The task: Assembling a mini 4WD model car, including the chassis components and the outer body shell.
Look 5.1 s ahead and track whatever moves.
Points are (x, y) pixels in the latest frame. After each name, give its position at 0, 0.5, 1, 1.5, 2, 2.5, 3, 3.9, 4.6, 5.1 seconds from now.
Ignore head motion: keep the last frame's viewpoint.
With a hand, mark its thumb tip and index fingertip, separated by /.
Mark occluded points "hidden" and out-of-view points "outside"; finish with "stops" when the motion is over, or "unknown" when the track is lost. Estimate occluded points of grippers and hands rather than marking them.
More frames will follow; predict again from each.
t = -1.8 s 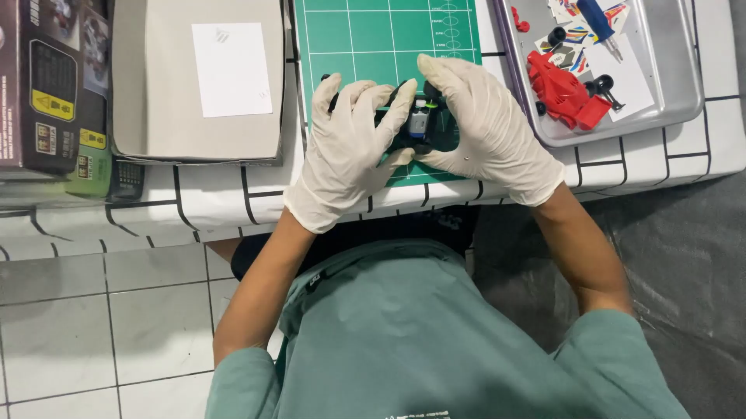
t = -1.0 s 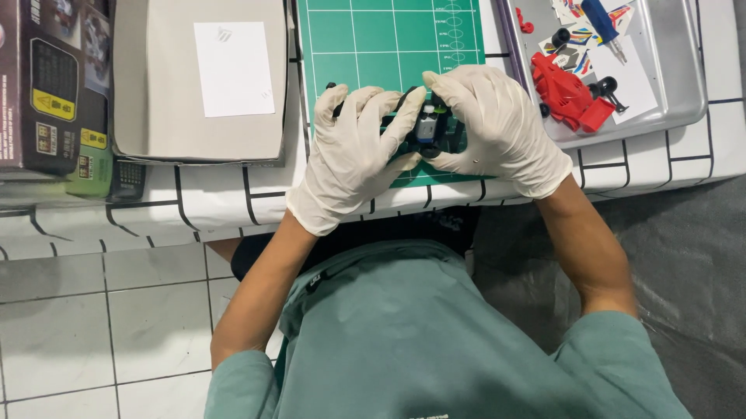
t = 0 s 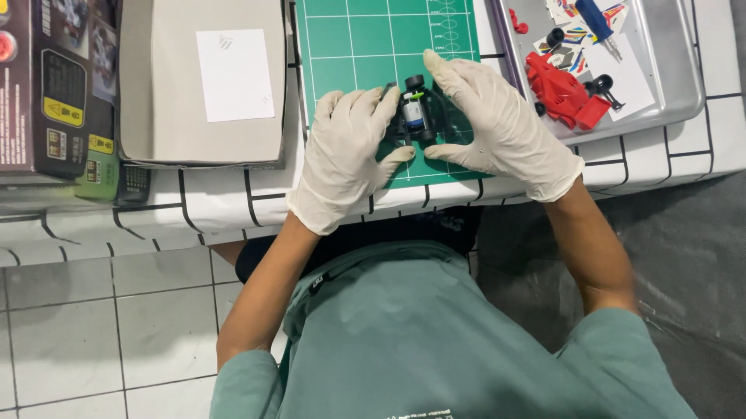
black mini 4WD chassis with motor: (402, 119) (400, 115) (400, 114) (400, 111) (400, 111) (402, 114) (377, 114) stops
thin metal axle: hidden hidden hidden hidden hidden hidden hidden (454, 131) (453, 112) (457, 131)
small black wheel: (556, 36) (556, 36) (568, 28) hidden hidden hidden hidden (484, 93) (480, 92) (595, 53)
left hand: (416, 151)/(394, 88) (415, 145)/(391, 89) (415, 146)/(392, 89) (413, 145)/(395, 84) (413, 146)/(395, 86) (421, 150)/(394, 84) (467, 131)/(426, 136) (418, 150)/(423, 160) (435, 127)/(440, 119) (430, 131)/(426, 144)
right hand: (419, 154)/(428, 58) (559, 90)/(561, 59) (557, 39)/(560, 29) (602, 22)/(598, 21) outside/(585, 4) outside/(568, 6) (478, 103)/(468, 105) (481, 104)/(471, 75) (480, 97)/(484, 79) (570, 56)/(596, 34)

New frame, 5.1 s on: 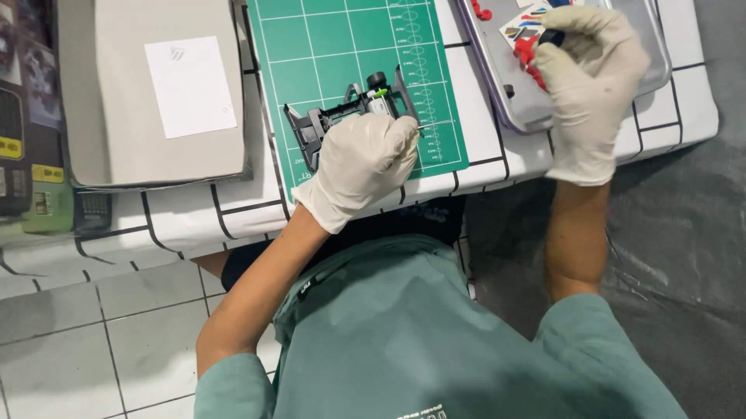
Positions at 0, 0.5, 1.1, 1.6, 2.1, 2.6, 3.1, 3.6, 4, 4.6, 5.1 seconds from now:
thin metal axle: (427, 126) (429, 142) (427, 136) (433, 136) hidden hidden hidden hidden hidden hidden hidden
small black wheel: (551, 37) (524, 82) hidden hidden hidden hidden hidden hidden hidden hidden hidden
black wheel with tire: (582, 63) (582, 63) (582, 63) (596, 49) (473, 104) (427, 112) (419, 126) (418, 126) (419, 128) (427, 125) (440, 124)
left hand: (399, 128)/(396, 142) (402, 133)/(394, 155) (416, 136)/(400, 147) (423, 134)/(403, 149) (433, 134)/(434, 101) (419, 126)/(411, 98) (424, 138)/(415, 110) (418, 130)/(414, 111) (413, 135)/(414, 112) (425, 142)/(413, 94) (422, 138)/(399, 81)
right hand: (530, 42)/(554, 17) (513, 89)/(503, 75) (617, 47)/(600, 39) (595, 56)/(586, 42) (462, 113)/(447, 91) (407, 128)/(424, 101) (426, 125)/(427, 116) (418, 124)/(422, 106) (417, 125)/(432, 101) (417, 132)/(431, 110) (427, 127)/(433, 101)

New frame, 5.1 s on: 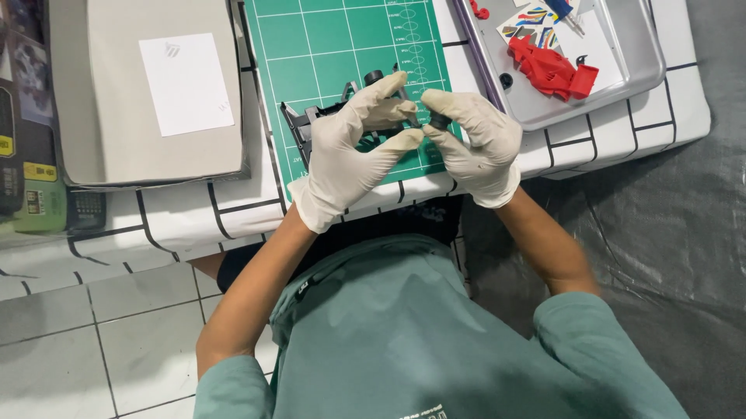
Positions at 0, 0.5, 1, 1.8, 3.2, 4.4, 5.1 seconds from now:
red car body shell: (550, 69) (550, 69) (550, 69) (550, 69) (567, 19) (587, 21) (587, 21)
black wheel with tire: (439, 120) (432, 126) (427, 121) (436, 96) stops
small black wheel: (506, 80) (506, 80) (506, 80) (506, 80) (506, 80) (510, 75) (429, 115)
left hand: (421, 135)/(398, 77) (426, 137)/(411, 94) (427, 133)/(419, 101) (420, 130)/(398, 83) (425, 130)/(419, 101) stops
right hand: (426, 124)/(432, 98) (404, 128)/(415, 105) (423, 120)/(428, 102) (440, 105)/(447, 82) (584, 57)/(584, 21) (511, 91)/(497, 68) (425, 128)/(426, 99)

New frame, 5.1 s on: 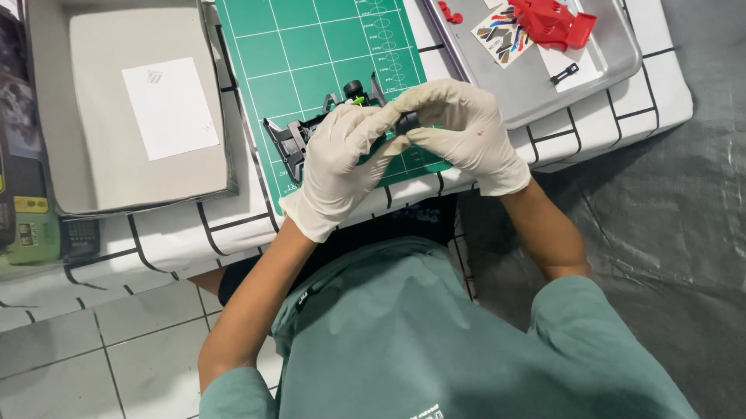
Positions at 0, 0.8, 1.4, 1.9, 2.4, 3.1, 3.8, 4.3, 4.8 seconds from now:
small black wheel: (407, 122) (397, 124) (401, 127) (402, 125) (404, 129) (411, 117) (427, 126) (408, 128) (399, 131)
left hand: (404, 132)/(395, 106) (398, 130)/(390, 107) (392, 120)/(392, 116) (400, 129)/(395, 124) (391, 130)/(395, 132) (411, 134)/(405, 103) (405, 137)/(395, 104) (405, 136)/(406, 127) (406, 136)/(399, 119)
right hand: (403, 136)/(402, 107) (399, 133)/(396, 96) (399, 134)/(400, 93) (402, 132)/(408, 96) (391, 134)/(402, 112) (398, 123)/(414, 87) (405, 124)/(414, 115) (393, 136)/(402, 110) (397, 137)/(404, 125)

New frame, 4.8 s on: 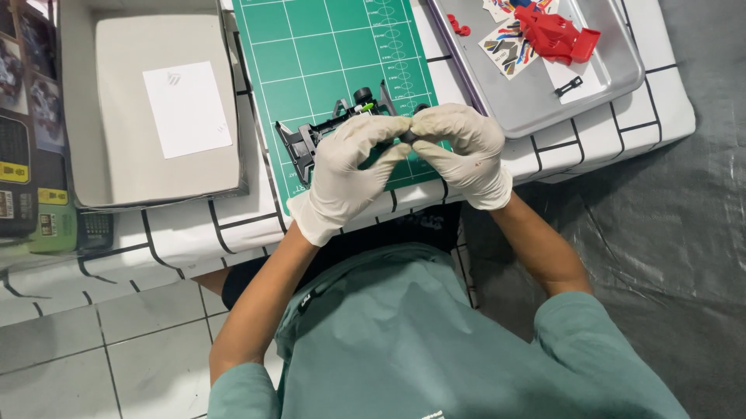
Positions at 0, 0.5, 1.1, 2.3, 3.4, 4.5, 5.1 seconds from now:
black mini 4WD chassis with motor: (330, 126) (330, 126) (330, 126) (330, 126) (356, 125) (364, 115) (364, 114)
thin metal axle: hidden (397, 145) (418, 141) (401, 131) (435, 122) (387, 134) (366, 155)
small black wheel: (408, 135) (379, 124) (373, 119) (396, 125) (415, 120) hidden hidden
left hand: (414, 141)/(408, 124) (368, 119)/(393, 97) (373, 126)/(383, 88) (382, 131)/(391, 99) (391, 148)/(350, 93) (364, 165)/(324, 98) (365, 159)/(324, 97)
right hand: (405, 143)/(412, 130) (408, 149)/(407, 144) (427, 134)/(419, 140) (422, 133)/(410, 133) (424, 120)/(414, 111) (408, 151)/(399, 132) (394, 170)/(385, 153)

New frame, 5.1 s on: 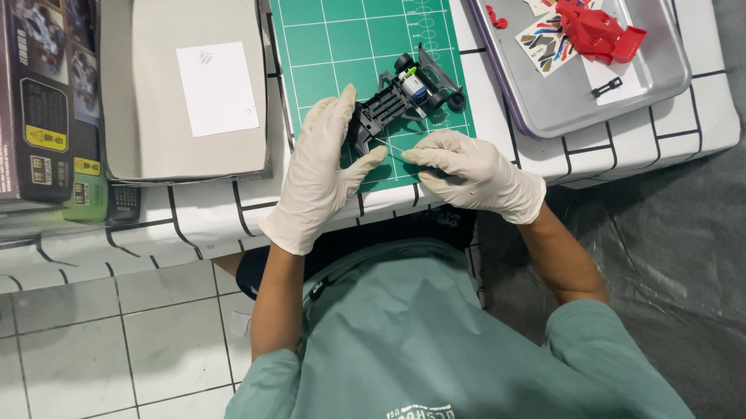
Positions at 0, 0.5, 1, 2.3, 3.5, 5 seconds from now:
small black wheel: hidden hidden hidden (433, 125) (415, 75) (366, 63)
left hand: (388, 152)/(352, 85) (391, 156)/(351, 88) (403, 159)/(355, 91) (384, 144)/(387, 126) (389, 121)/(350, 74) (376, 86)/(365, 70)
right hand: (418, 164)/(411, 146) (407, 165)/(403, 149) (417, 158)/(404, 142) (433, 129)/(432, 117) (452, 106)/(448, 73) (431, 132)/(414, 94)

